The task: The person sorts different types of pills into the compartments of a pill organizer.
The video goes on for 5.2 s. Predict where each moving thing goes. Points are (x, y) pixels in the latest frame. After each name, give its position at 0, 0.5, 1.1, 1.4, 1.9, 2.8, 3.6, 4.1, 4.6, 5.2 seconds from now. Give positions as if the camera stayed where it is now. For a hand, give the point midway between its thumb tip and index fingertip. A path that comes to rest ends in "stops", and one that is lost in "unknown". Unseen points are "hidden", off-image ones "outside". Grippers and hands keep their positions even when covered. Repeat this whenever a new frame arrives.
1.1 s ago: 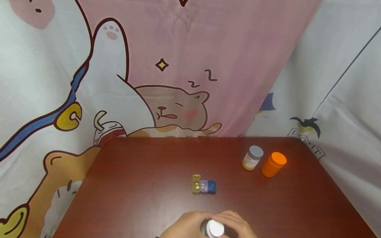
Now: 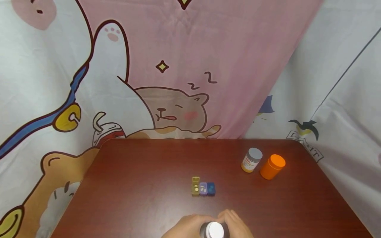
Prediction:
right hand: (213, 237) (215, 232) (213, 233) (212, 237) (214, 236) (211, 234) (205, 236) (202, 237) (212, 234) (214, 233)

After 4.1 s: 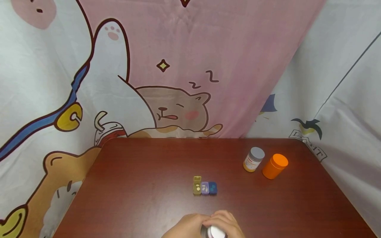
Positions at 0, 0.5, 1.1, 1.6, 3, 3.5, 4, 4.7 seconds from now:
dark pill bottle with white cap: (215, 233) (216, 232) (215, 232) (215, 232) (215, 232) (217, 227) (229, 182) (230, 162)
left hand: outside outside outside outside outside (222, 237) (214, 230) (196, 200)
right hand: (204, 237) (213, 234) (215, 233) (214, 236) (212, 236) (213, 225) (228, 179) (232, 156)

